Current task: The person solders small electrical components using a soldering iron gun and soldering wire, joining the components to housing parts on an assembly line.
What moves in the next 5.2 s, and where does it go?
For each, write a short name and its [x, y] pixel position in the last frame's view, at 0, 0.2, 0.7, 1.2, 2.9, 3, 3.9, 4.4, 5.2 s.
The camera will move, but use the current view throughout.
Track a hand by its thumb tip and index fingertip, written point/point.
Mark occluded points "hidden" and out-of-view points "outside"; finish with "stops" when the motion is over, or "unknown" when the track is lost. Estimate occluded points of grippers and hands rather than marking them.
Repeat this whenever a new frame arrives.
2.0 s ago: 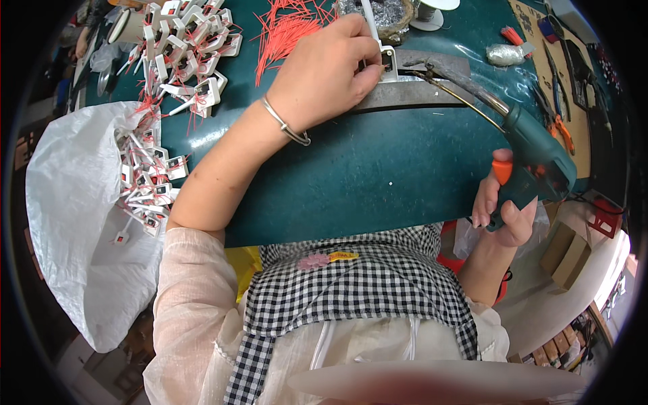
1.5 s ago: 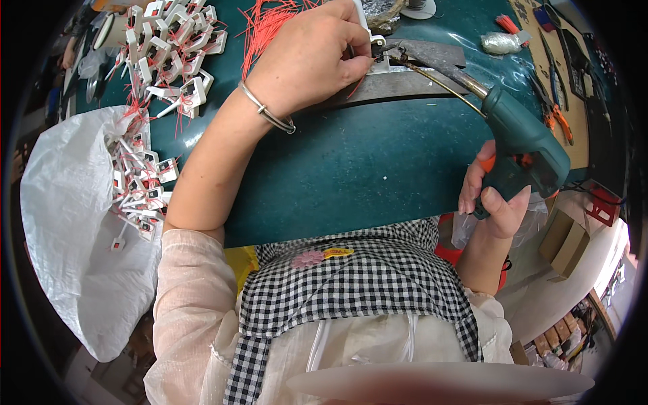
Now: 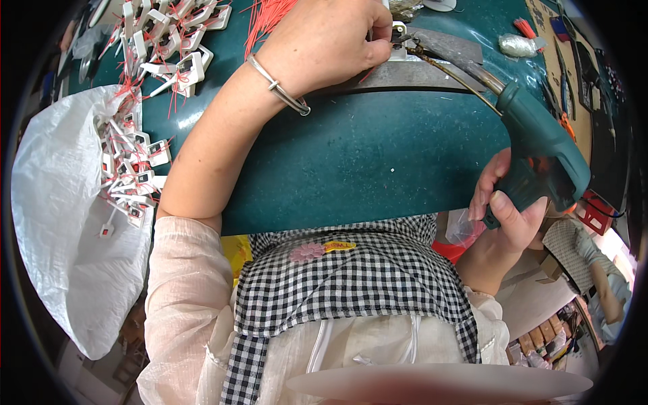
green soldering gun with orange trigger: [524, 118] [526, 117] [537, 115] [535, 115] [563, 130] [566, 130] [546, 131] [537, 118] [568, 125]
right hand: [496, 196]/[502, 160] [493, 198]/[503, 152] [513, 200]/[508, 148] [512, 196]/[511, 161] [546, 207]/[533, 134] [547, 208]/[535, 135] [533, 207]/[518, 154] [530, 197]/[513, 149] [558, 199]/[535, 131]

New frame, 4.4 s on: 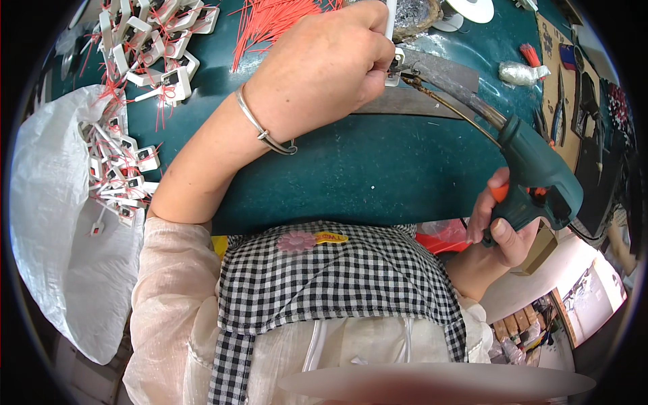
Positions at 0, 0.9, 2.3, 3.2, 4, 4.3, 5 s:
green soldering gun with orange trigger: [523, 150] [554, 160] [540, 154] [510, 183] [497, 192] [495, 189] [491, 184]
white plastic switch housing with stem: [393, 64] [395, 65] [396, 62] [396, 62] [375, 76] [377, 76] [382, 74]
left hand: [381, 72]/[378, 69] [378, 68]/[367, 69] [378, 48]/[377, 42] [337, 89]/[340, 74] [360, 90]/[365, 87] [362, 90]/[365, 86] [367, 93]/[365, 86]
right hand: [502, 225]/[495, 171] [529, 227]/[519, 157] [527, 194]/[516, 142] [487, 239]/[480, 176] [468, 247]/[464, 190] [464, 243]/[460, 197] [461, 237]/[459, 202]

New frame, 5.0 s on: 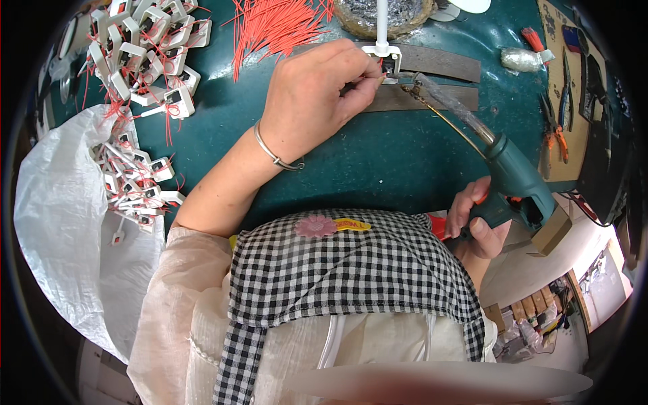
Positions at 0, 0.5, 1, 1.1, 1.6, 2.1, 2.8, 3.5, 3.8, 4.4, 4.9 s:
green soldering gun with orange trigger: [508, 167] [514, 168] [510, 165] [516, 167] [537, 169] [530, 151] [531, 146] [536, 144] [541, 140] [540, 140] [533, 140]
white plastic switch housing with stem: hidden hidden hidden hidden hidden hidden hidden hidden hidden [135, 133] [95, 142]
right hand: [480, 224]/[476, 187] [482, 228]/[482, 193] [478, 222]/[479, 184] [486, 226]/[484, 179] [507, 227]/[501, 161] [511, 205]/[501, 147] [513, 192]/[508, 141] [521, 181]/[513, 133] [525, 181]/[516, 132] [524, 180]/[516, 132] [526, 186]/[518, 135]

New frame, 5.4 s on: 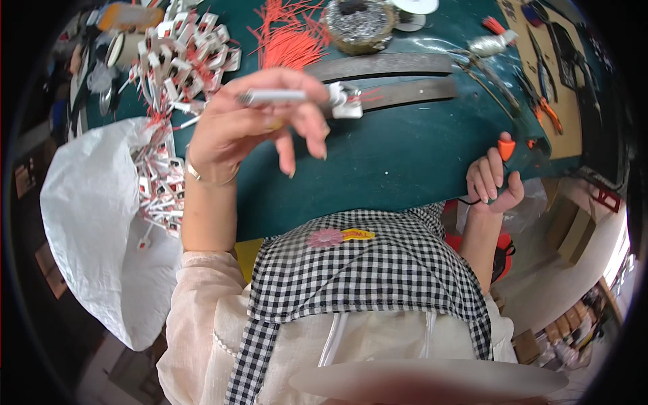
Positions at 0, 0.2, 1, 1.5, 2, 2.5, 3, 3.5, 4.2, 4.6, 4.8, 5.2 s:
green soldering gun with orange trigger: [528, 132] [528, 135] [527, 133] [528, 132] [524, 132] [512, 135] [513, 124] [504, 118] [498, 120] [516, 115] [504, 116] [499, 118]
white plastic switch housing with stem: [342, 100] [384, 68] [370, 72] [377, 70] [374, 71] [376, 69] stops
left hand: [290, 107]/[323, 92] [351, 49]/[353, 58] [362, 50]/[341, 28] [373, 96]/[380, 89] [375, 88]/[370, 81] [371, 80]/[372, 76] [374, 82]/[367, 79] [370, 81]/[372, 75] unknown
right hand: [521, 175]/[501, 127] [522, 179]/[504, 130] [523, 179]/[504, 130] [522, 178]/[504, 129] [514, 194]/[495, 138] [501, 202]/[486, 146] [502, 193]/[488, 142] [497, 189]/[487, 148] [486, 189]/[485, 158] [504, 187]/[494, 145] [495, 187]/[488, 150] [489, 188]/[486, 157]

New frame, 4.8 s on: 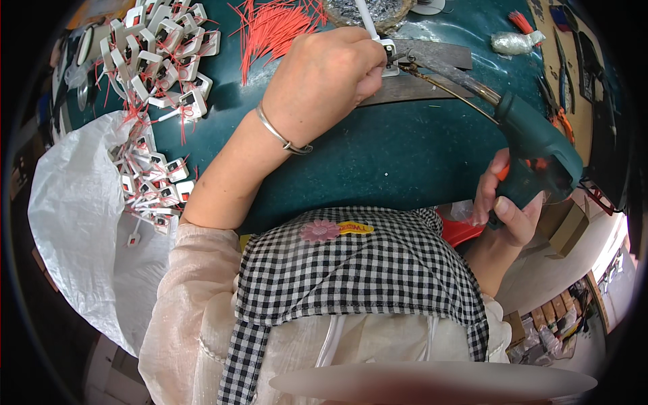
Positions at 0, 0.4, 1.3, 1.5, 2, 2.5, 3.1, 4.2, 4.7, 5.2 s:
green soldering gun with orange trigger: [521, 125] [516, 125] [537, 126] [541, 125] [536, 129] [527, 131] [517, 118] [557, 147] [552, 153] [533, 148]
short red wire: hidden hidden hidden hidden hidden hidden hidden hidden [269, 8] [325, 30]
left hand: [375, 67]/[376, 61] [374, 67]/[375, 62] [368, 68]/[366, 67] [369, 69]/[364, 68] [374, 67]/[374, 63] [316, 56]/[316, 48] [291, 47]/[291, 40] [307, 30]/[294, 28] [267, 17]/[263, 13] [375, 71]/[373, 66]
right hand: [503, 201]/[498, 156] [497, 200]/[495, 162] [518, 203]/[505, 142] [525, 204]/[509, 136] [518, 209]/[505, 139] [508, 206]/[501, 141] [502, 195]/[500, 132] [532, 220]/[526, 146] [527, 220]/[520, 151] [509, 216]/[503, 151]

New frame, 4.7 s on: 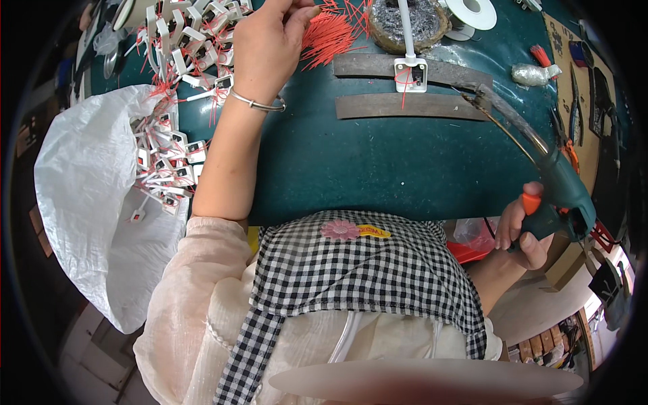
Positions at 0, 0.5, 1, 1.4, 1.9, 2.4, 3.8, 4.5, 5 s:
green soldering gun with orange trigger: [558, 177] [541, 171] [533, 162] [531, 161] [528, 159] [527, 156] [529, 157] [550, 163] [557, 163]
short red wire: [316, 10] [365, 40] [414, 80] [411, 78] [414, 79] [414, 79] hidden [415, 80] [414, 80]
left hand: [312, 18]/[309, 14] [406, 84]/[405, 80] [402, 84]/[406, 80] [403, 86]/[412, 83] stops
right hand: [530, 237]/[529, 174] [514, 232]/[513, 173] [507, 226]/[505, 171] [505, 225]/[503, 172] [502, 221]/[500, 175] [501, 219]/[499, 177] [501, 219]/[502, 182] [521, 226]/[519, 164] [529, 220]/[526, 160]

